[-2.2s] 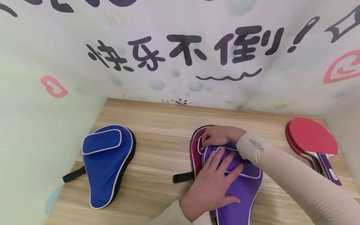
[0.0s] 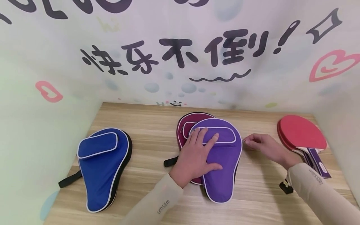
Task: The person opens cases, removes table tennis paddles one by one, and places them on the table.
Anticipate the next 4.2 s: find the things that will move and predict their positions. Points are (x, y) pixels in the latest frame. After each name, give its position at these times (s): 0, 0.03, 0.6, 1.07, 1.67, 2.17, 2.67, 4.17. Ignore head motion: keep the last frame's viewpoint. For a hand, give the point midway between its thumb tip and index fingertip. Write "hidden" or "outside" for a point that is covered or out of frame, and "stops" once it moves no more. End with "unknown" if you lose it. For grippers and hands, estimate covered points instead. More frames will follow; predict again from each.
right hand: (243, 143) (243, 145) (235, 189) (226, 208) (204, 206) (225, 181) (238, 130) (237, 139)

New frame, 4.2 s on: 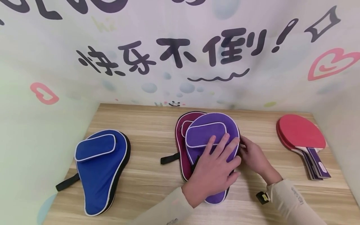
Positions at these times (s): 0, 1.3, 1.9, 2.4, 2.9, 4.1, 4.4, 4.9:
purple paddle case: (213, 153) (188, 161) (185, 164) hidden hidden (184, 163) stops
red paddle with dark striped handle: hidden (213, 147) (213, 147) (212, 146) (221, 141) (307, 134) (306, 134) (302, 135)
left hand: (236, 164) (180, 166) (175, 170) unknown
right hand: (236, 139) (233, 141) (220, 163) (212, 172) (233, 161) (316, 153) (316, 153) (245, 151)

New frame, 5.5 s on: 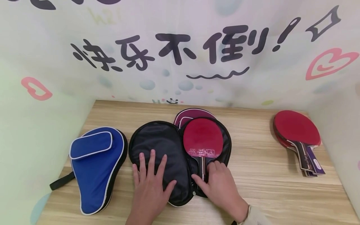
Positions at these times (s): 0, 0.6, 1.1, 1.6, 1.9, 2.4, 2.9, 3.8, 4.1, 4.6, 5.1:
purple paddle case: (182, 161) (182, 161) (182, 160) (182, 158) (183, 158) (183, 157) (183, 157) (202, 155) (206, 151) (195, 148) (192, 147)
red paddle with printed rubber and dark handle: (203, 145) (207, 142) (226, 128) (254, 129) (257, 132) (256, 135) stops
right hand: (201, 176) (219, 165) (241, 151) (263, 148) (264, 151) (262, 156) (235, 134) (232, 137) (232, 138) (222, 140) (221, 140)

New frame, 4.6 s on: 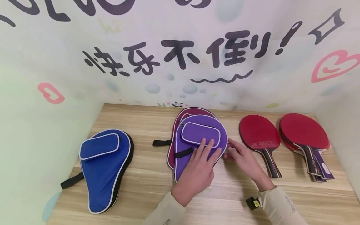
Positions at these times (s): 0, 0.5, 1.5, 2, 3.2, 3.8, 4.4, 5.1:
purple paddle case: (199, 150) (197, 149) (176, 141) stops
blue paddle case: (105, 166) (105, 166) (107, 166) (106, 165) (196, 145) (209, 156) stops
left hand: (215, 158) (177, 139) (86, 157) (95, 159) (186, 150) (202, 163) (203, 164) (203, 167)
right hand: (226, 142) (225, 142) (130, 155) (127, 158) (216, 144) (229, 160) (228, 160) (212, 126)

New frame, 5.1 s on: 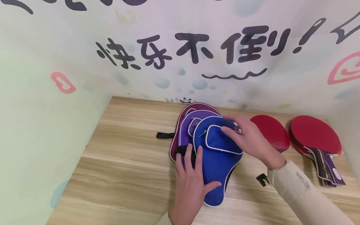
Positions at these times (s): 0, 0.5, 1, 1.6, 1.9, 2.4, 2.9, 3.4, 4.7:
left hand: (210, 164) (221, 171) (223, 174) (223, 171) (223, 171) (223, 171) (221, 170) stops
right hand: (222, 124) (199, 120) (195, 123) (191, 128) (192, 122) (209, 113) (230, 121) (242, 135) (206, 214)

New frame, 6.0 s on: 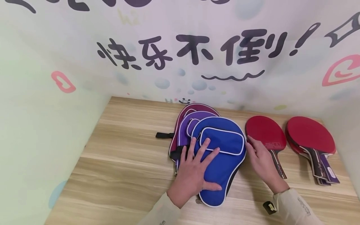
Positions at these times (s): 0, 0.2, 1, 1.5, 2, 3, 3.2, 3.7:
blue paddle case: (218, 157) (218, 158) (219, 154) (211, 150) (190, 159) (187, 160) (187, 160) hidden
light red paddle with purple handle: hidden hidden (230, 199) (230, 199) (225, 155) stops
right hand: (246, 140) (244, 142) (246, 140) (235, 150) (234, 150) (239, 162) (232, 178) (227, 186)

